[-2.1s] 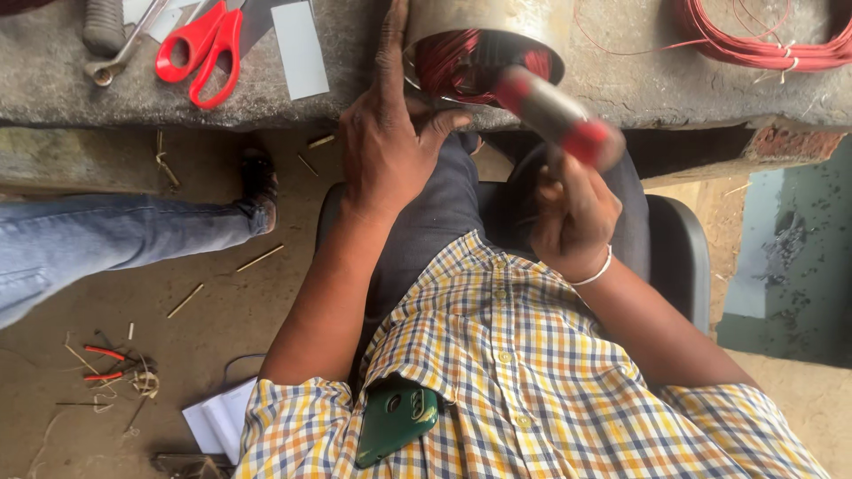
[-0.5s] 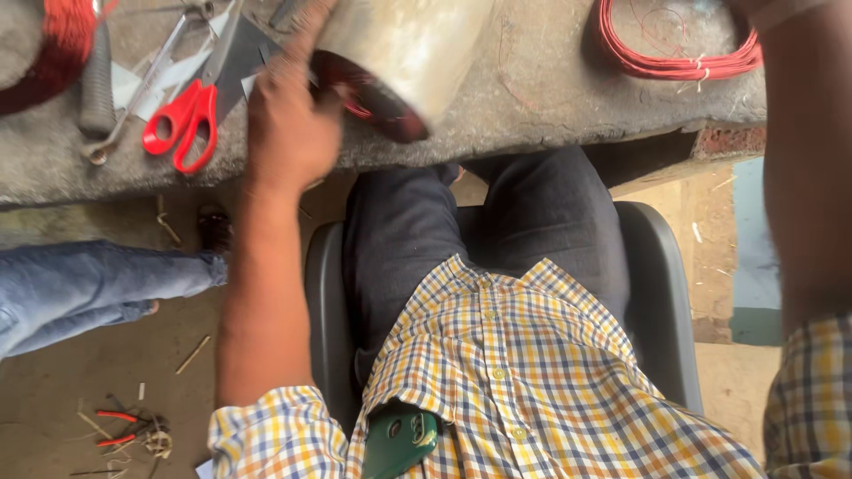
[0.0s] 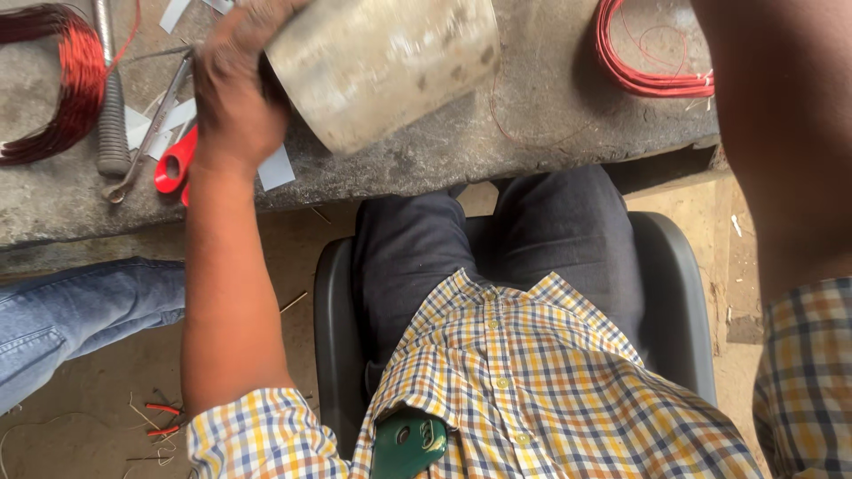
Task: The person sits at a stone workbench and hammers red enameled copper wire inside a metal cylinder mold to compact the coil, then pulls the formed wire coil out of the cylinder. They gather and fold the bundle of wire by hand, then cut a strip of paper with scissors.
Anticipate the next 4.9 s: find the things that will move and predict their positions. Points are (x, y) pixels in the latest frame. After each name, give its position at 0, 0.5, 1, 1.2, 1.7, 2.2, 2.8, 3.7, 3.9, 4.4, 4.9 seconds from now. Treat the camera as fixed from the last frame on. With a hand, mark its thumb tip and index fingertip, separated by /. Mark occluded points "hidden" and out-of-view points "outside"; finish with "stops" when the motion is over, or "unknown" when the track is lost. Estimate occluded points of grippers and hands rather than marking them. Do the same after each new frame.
metal cylinder housing: (383, 64) (401, 71) (379, 74) (379, 117) (365, 113) (377, 100) (396, 84) (405, 79) (414, 76) (412, 79) (389, 78)
left hand: (300, 58)/(303, 6) (317, 75)/(333, 33) (301, 107)/(271, 96) (271, 112)/(270, 85) (267, 152)/(236, 123) (294, 79)/(302, 44) (321, 44)/(322, 25) (329, 96)/(287, 44) (321, 97)/(281, 43) (321, 96)/(280, 39) (485, 232)/(491, 212)

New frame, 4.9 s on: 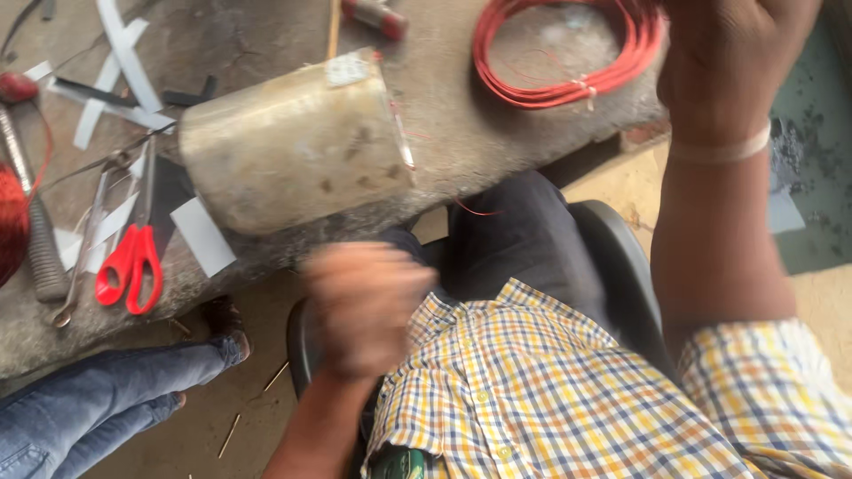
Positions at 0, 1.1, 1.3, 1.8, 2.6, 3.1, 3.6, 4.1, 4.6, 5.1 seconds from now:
red copper wire coil: (568, 47) (595, 28) (623, 13) (701, 105) (760, 135) (567, 233) (518, 244) (490, 224) (529, 350) (484, 333)
left hand: (414, 272)/(413, 254) (597, 79)/(596, 73) (602, 36)/(604, 15) (617, 191)/(621, 152) (512, 273)/(492, 274) (588, 321)/(607, 218) (467, 318)/(491, 306) (446, 296)/(476, 324) (519, 328)/(530, 344) (423, 392)/(472, 373)
right hand: (646, 15)/(644, 22) (606, 164)/(617, 158) (607, 162)/(616, 156) (575, 191)/(569, 172) (762, 181)/(731, 192) (550, 284)/(543, 270) (491, 302)/(496, 295) (498, 293)/(502, 287) (547, 240)/(518, 228) (610, 277)/(616, 267)

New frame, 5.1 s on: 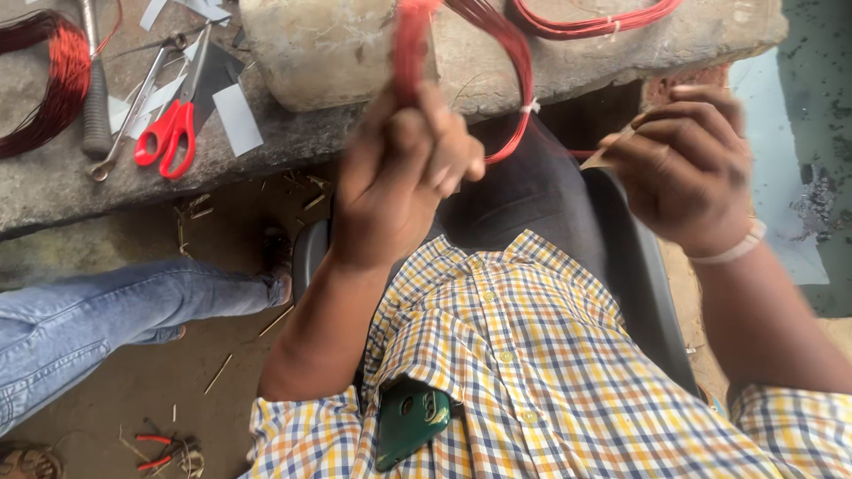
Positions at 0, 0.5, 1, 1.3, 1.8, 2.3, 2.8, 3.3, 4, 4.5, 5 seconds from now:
red copper wire coil: (463, 73) (555, 147) (481, 159) (458, 147) (448, 148) (449, 161) (483, 179) (478, 246) (489, 168) (482, 165) (440, 136)
left hand: (407, 128)/(450, 140) (552, 266)/(555, 256) (465, 188)/(524, 96) (349, 125)/(411, 42) (252, 73)/(348, 13) (272, 78)/(395, 50) (493, 222)/(562, 199) (494, 335)/(566, 268) (439, 191)/(491, 122) (465, 189)/(473, 102) (409, 80)/(445, 55)
right hand: (593, 153)/(599, 140) (508, 224)/(593, 29) (461, 230)/(531, 62) (506, 264)/(511, 167) (500, 246)/(537, 203) (493, 224)/(507, 204) (675, 174)/(556, 82) (666, 216)/(585, 142) (649, 144)/(588, 101) (610, 261)/(567, 154) (517, 224)/(516, 157)

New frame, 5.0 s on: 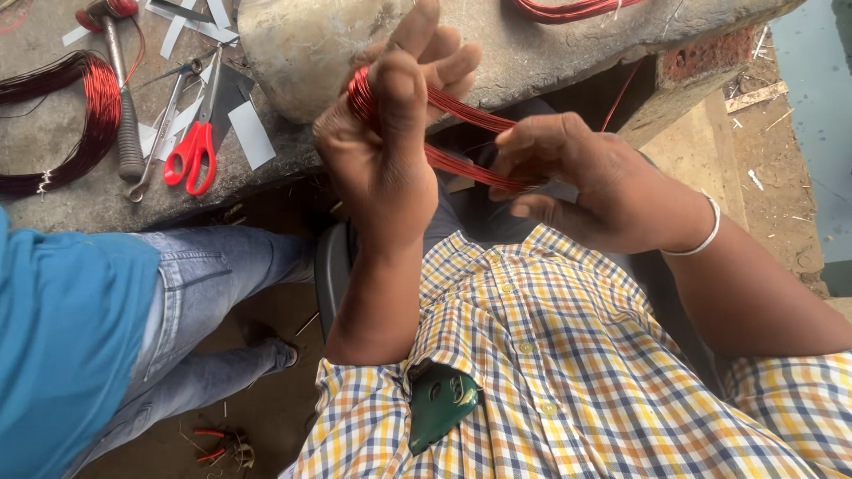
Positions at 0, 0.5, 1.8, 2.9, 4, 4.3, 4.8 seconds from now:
red copper wire coil: (439, 130) (451, 101) (524, 70) (505, 77) (498, 65) (529, 52) (531, 62)
left hand: (397, 78)/(435, 48) (442, 35)/(448, 18) (555, 163)/(547, 124) (536, 170)/(536, 159) (534, 147)/(523, 131) (544, 142)/(531, 136) (536, 146)/(531, 146)
right hand: (527, 212)/(520, 144) (526, 180)/(553, 115) (548, 164)/(601, 98) (539, 166)/(593, 132) (538, 162)/(537, 148) (535, 165)/(537, 152) (538, 168)/(536, 155)

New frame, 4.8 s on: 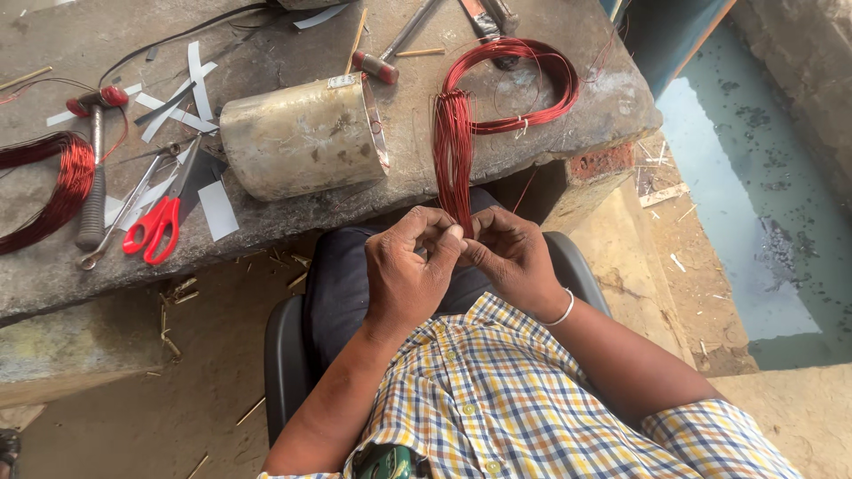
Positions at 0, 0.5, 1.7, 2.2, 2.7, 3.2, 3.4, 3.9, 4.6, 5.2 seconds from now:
red copper wire coil: (453, 162) (446, 168) (426, 199) (425, 217) (422, 229) (421, 233) (406, 240) (408, 227) (414, 228) (394, 239)
left hand: (457, 227)/(454, 226) (460, 233)/(458, 218) (407, 200)/(449, 215) (388, 227)/(429, 250) (395, 245)/(423, 277) (405, 265)/(424, 263) (380, 258)/(402, 263) (387, 246)/(404, 249) (394, 268)/(420, 252) (423, 247)/(445, 223)
right hand: (465, 246)/(464, 235) (460, 252)/(457, 240) (431, 281)/(416, 268) (444, 299)/(425, 269) (444, 286)/(440, 276) (434, 275)/(433, 261) (434, 288)/(428, 274) (439, 299)/(497, 179) (417, 276)/(433, 206) (427, 285)/(415, 227)

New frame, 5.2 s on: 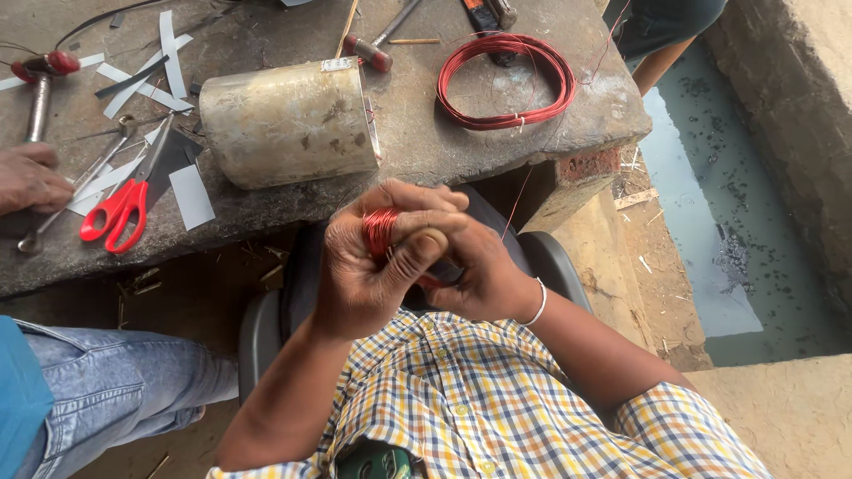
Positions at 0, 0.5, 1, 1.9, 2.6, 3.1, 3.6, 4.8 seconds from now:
red copper wire coil: (397, 239) (402, 219) (400, 217) (439, 197) (414, 230) (396, 208) (426, 210) (550, 146)
left hand: (437, 251)/(456, 225) (399, 204)/(422, 163) (431, 197)/(432, 163) (457, 227)/(451, 202) (458, 267)/(489, 233) (426, 213)/(455, 205) (466, 231)/(474, 209) (258, 234)/(241, 142)
right hand: (423, 286)/(415, 226) (430, 277)/(456, 215) (430, 271)/(430, 256) (448, 259)/(439, 259) (462, 278)/(431, 233) (456, 264)/(429, 240) (454, 253)/(443, 263) (527, 203)/(503, 184)

